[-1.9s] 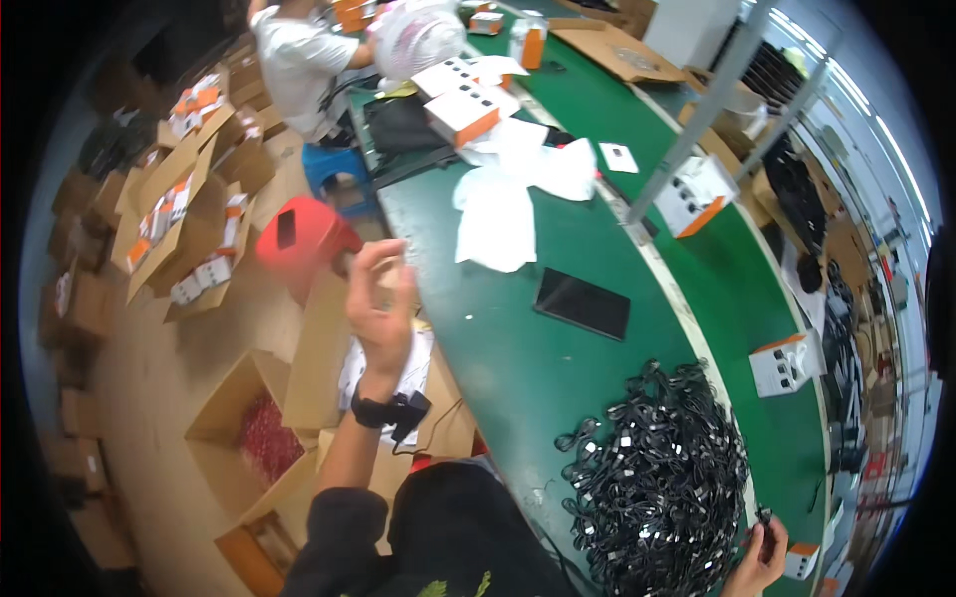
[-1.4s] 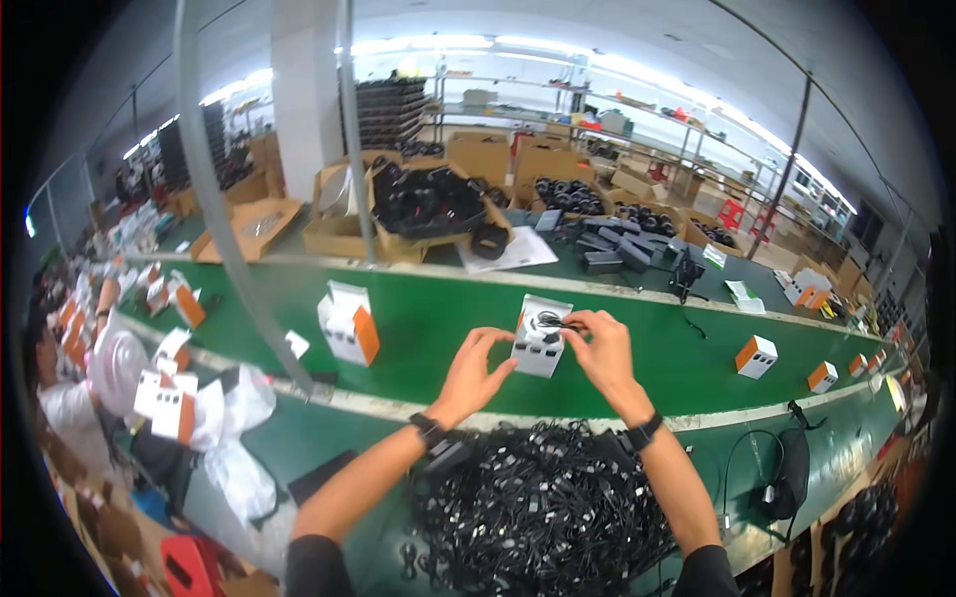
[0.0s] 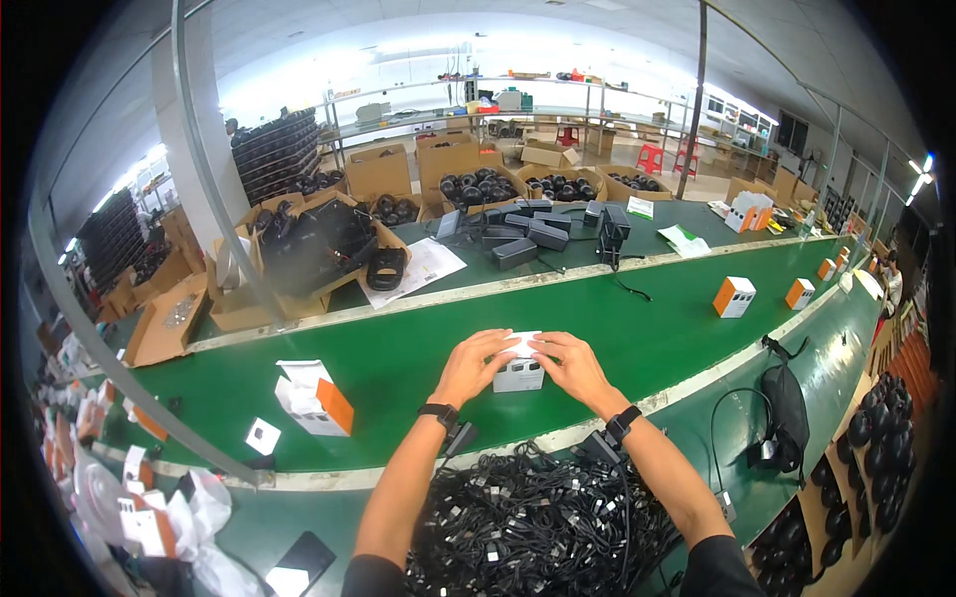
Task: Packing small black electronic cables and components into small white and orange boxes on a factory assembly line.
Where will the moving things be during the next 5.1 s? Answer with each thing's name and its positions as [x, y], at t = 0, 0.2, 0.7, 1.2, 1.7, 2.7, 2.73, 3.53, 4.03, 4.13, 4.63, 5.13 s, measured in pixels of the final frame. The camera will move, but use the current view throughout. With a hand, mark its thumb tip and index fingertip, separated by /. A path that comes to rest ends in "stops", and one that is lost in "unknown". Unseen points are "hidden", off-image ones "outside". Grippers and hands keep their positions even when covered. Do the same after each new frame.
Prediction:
white and orange box: [518, 363] [522, 363] [542, 357] [720, 321] stops
white and orange box: [315, 398] [315, 398] [315, 398] [315, 398] [348, 409] [419, 397] [422, 397] [462, 389] [493, 381] [498, 381] [590, 384] [590, 384]
coiled black cable: hidden hidden hidden [547, 441] [366, 374] hidden hidden hidden hidden hidden hidden hidden
small white leaflet: [263, 436] [263, 436] [263, 436] [263, 436] [263, 436] [263, 436] [263, 436] [263, 436] [263, 436] [263, 436] [410, 424] [295, 453]
left hand: [516, 355]/[520, 336] [519, 363]/[526, 344] [524, 381]/[540, 346] [369, 411]/[362, 390] [402, 408]/[393, 392] [434, 377]/[427, 354] [433, 381]/[428, 357] [466, 390]/[474, 369] [489, 397]/[495, 367] [466, 397]/[459, 362] [409, 427]/[398, 401] [279, 442]/[275, 438]
right hand: [539, 355]/[539, 339] [548, 361]/[545, 354] [554, 387]/[551, 375] [558, 454]/[564, 440] [382, 379]/[383, 370] [451, 395]/[448, 378] [454, 395]/[451, 378] [506, 381]/[493, 369] [528, 387]/[522, 368] [534, 386]/[528, 366] [498, 430]/[484, 410] [476, 494]/[458, 478]

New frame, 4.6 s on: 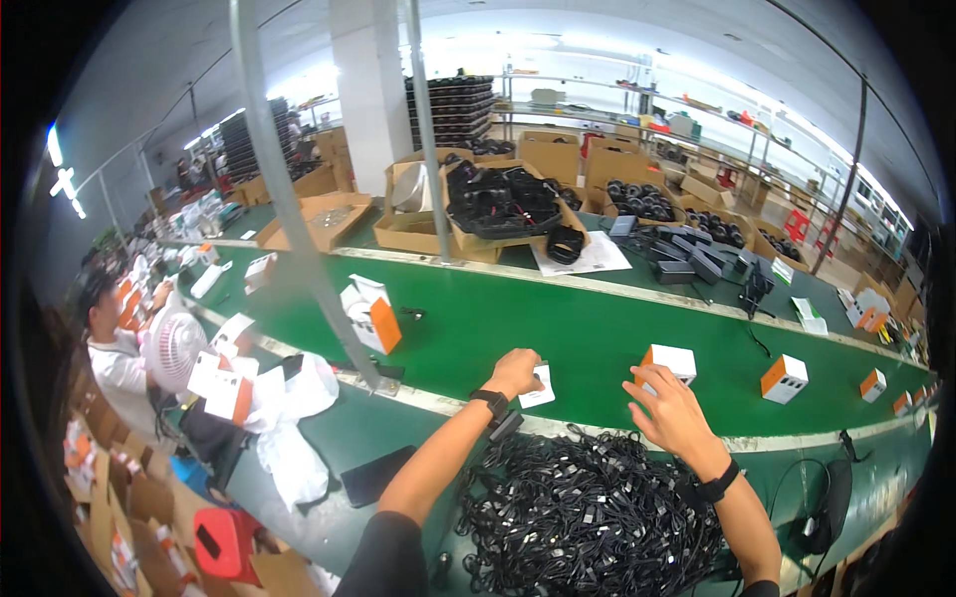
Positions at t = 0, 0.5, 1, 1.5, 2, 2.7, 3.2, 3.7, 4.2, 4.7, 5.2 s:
white and orange box: [370, 315] [370, 315] [370, 315] [370, 315] [370, 315] [370, 315] [370, 315] [370, 315] [370, 315] [550, 350] [603, 349]
coiled black cable: hidden [577, 436] [605, 444] [600, 437] [662, 474] [539, 500] [645, 492] [627, 446] [523, 324] hidden hidden
small white leaflet: [536, 387] [403, 377] [431, 382] [564, 395] [534, 368] outside [431, 351] [460, 348] [481, 354] [472, 361] outside
small white leaflet: hidden hidden hidden hidden hidden [451, 327] [451, 327] [467, 338] [492, 345] [481, 358] outside
left hand: [540, 388]/[539, 362] [406, 359]/[402, 354] [426, 366]/[428, 364] [558, 397]/[566, 381] [539, 365]/[537, 344] [509, 573]/[517, 575] [445, 342]/[434, 319] [474, 357]/[469, 333] [486, 364]/[500, 328] [484, 375]/[475, 345] outside
right hand: [638, 410]/[634, 388] [608, 454]/[600, 435] [617, 470]/[611, 453] [599, 455]/[596, 417] [641, 476]/[656, 474] [532, 495]/[521, 510] [646, 483]/[636, 495] [642, 445]/[623, 431] [542, 333]/[536, 320] [569, 340]/[570, 340] [621, 354]/[602, 337]

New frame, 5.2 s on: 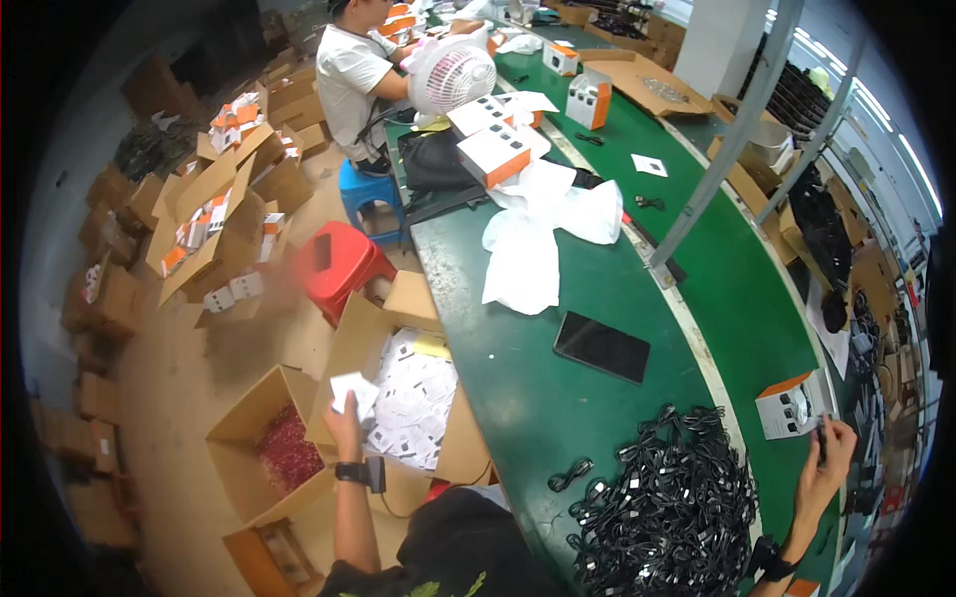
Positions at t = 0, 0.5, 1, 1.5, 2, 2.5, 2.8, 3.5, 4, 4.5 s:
white and orange box: [793, 406] [793, 406] [787, 429] [796, 444] [796, 465] [798, 482] [799, 491] [804, 504] [811, 566] [811, 566]
coiled black cable: [822, 439] [811, 481] [792, 463] [788, 468] [787, 479] [799, 506] [795, 510] [800, 524] [801, 561] [777, 438]
left hand: [347, 390]/[343, 395] [520, 305]/[517, 274] [791, 436]/[802, 406] [789, 451]/[801, 437] [802, 464]/[824, 433] [801, 479]/[810, 472] [803, 488]/[811, 483] [800, 506]/[810, 498] [784, 438]/[804, 415] [771, 417]/[783, 398]
right hand: [827, 435]/[832, 410] [808, 476]/[814, 466] [786, 470]/[802, 446] [783, 482]/[800, 459] [784, 496]/[796, 473] [800, 514]/[811, 493] [796, 521]/[810, 499] [799, 536]/[815, 512] [803, 558]/[819, 540] [785, 435]/[784, 417]

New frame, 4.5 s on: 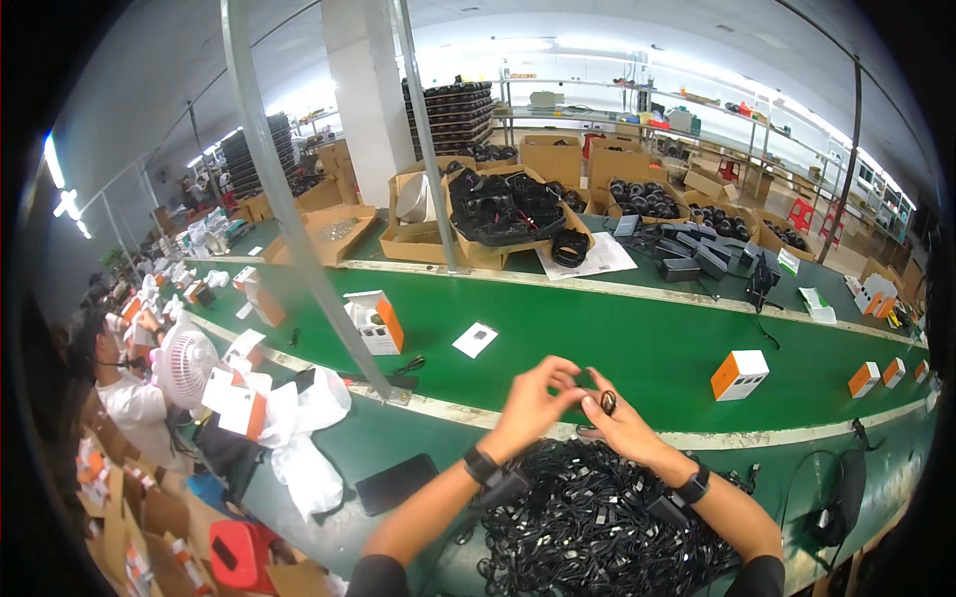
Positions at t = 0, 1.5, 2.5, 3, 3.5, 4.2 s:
coiled black cable: [600, 397] [657, 484] [668, 481] [659, 527] [612, 543] [510, 333]
small white leaflet: [475, 339] [543, 360] [412, 318] [438, 326] outside hidden
small white leaflet: hidden [394, 308] [425, 311] [443, 314] outside hidden
left hand: [578, 391]/[574, 369] [547, 369]/[530, 346] [415, 324]/[399, 310] [446, 325]/[437, 317] outside/[285, 595] [512, 385]/[487, 346]
right hand: [595, 395]/[592, 377] [644, 487]/[646, 496] [678, 522]/[674, 479] [668, 526]/[670, 501] [682, 507]/[681, 487] [536, 341]/[538, 327]

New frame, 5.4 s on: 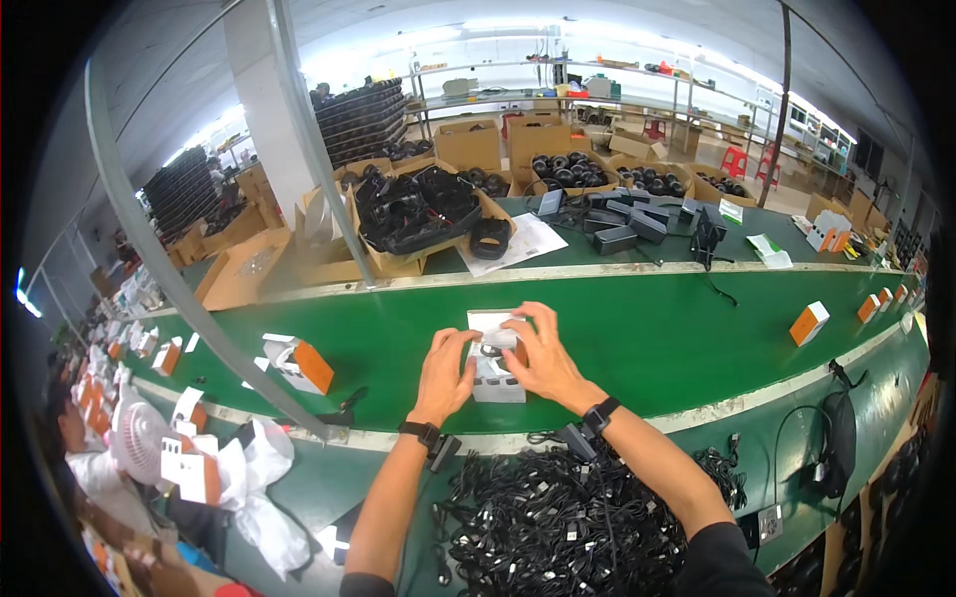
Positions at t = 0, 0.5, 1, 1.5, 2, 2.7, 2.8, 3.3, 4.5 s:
white and orange box: [497, 360] [519, 362] [554, 371] [571, 366] [753, 358] stops
white and orange box: [300, 364] [300, 364] [300, 364] [300, 364] [300, 364] [417, 367] [419, 367] [438, 363] [484, 378]
coiled black cable: hidden hidden hidden hidden hidden [414, 379] [395, 364] [428, 354] hidden
left hand: [472, 362]/[476, 333] [498, 348]/[509, 336] [543, 373]/[549, 345] [561, 377]/[574, 351] [357, 369]/[310, 335] [406, 361]/[389, 339] [415, 362]/[397, 337] [421, 351]/[421, 339] [483, 386]/[494, 363]
right hand: [512, 347]/[514, 323] [542, 367]/[539, 360] [571, 361]/[568, 342] [593, 385]/[584, 360] [579, 403]/[567, 381] [443, 393]/[437, 388] [429, 376]/[424, 369] [458, 368]/[453, 361] [521, 382]/[508, 370]

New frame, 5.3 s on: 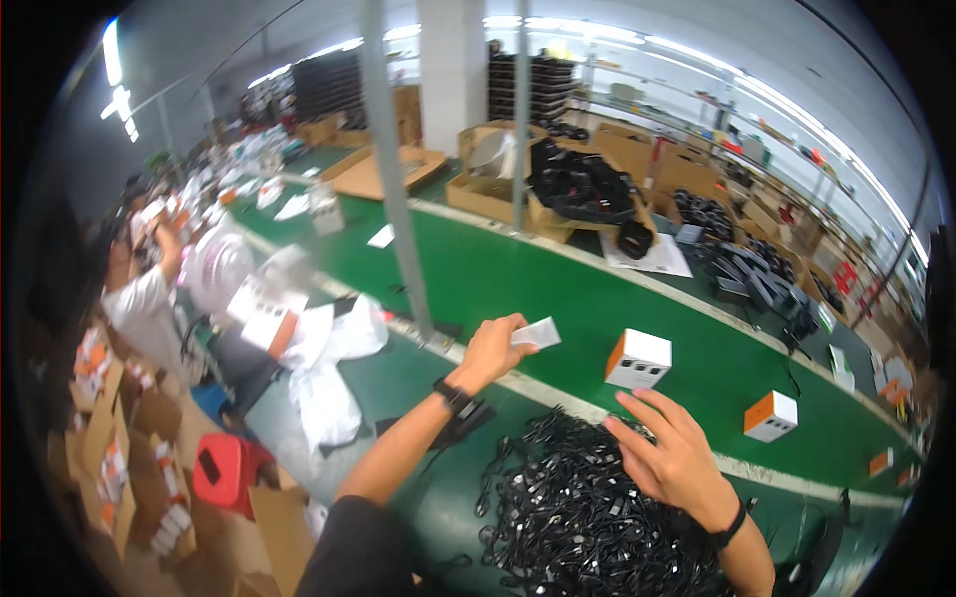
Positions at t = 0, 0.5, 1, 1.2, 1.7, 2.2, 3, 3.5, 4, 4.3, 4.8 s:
small white leaflet: [536, 334] [288, 566] hidden hidden hidden hidden hidden hidden hidden hidden hidden
small white leaflet: [382, 236] [382, 236] [382, 236] [382, 236] [382, 236] [382, 236] [451, 271] [505, 327] hidden hidden hidden
left hand: [522, 350]/[509, 336] [306, 562]/[302, 563] [289, 458]/[274, 442] [382, 414]/[381, 390] [437, 322]/[450, 309] [522, 302]/[512, 278] [460, 282]/[440, 263] [508, 347]/[501, 310] [273, 527]/[268, 522] [385, 512]/[364, 514] [352, 551]/[348, 557]
right hand: [626, 456]/[608, 425] [595, 554]/[569, 543] outside outside outside outside [684, 550]/[682, 543] [666, 550]/[662, 543] [600, 557]/[596, 543] [570, 582]/[559, 575] [637, 588]/[628, 582]

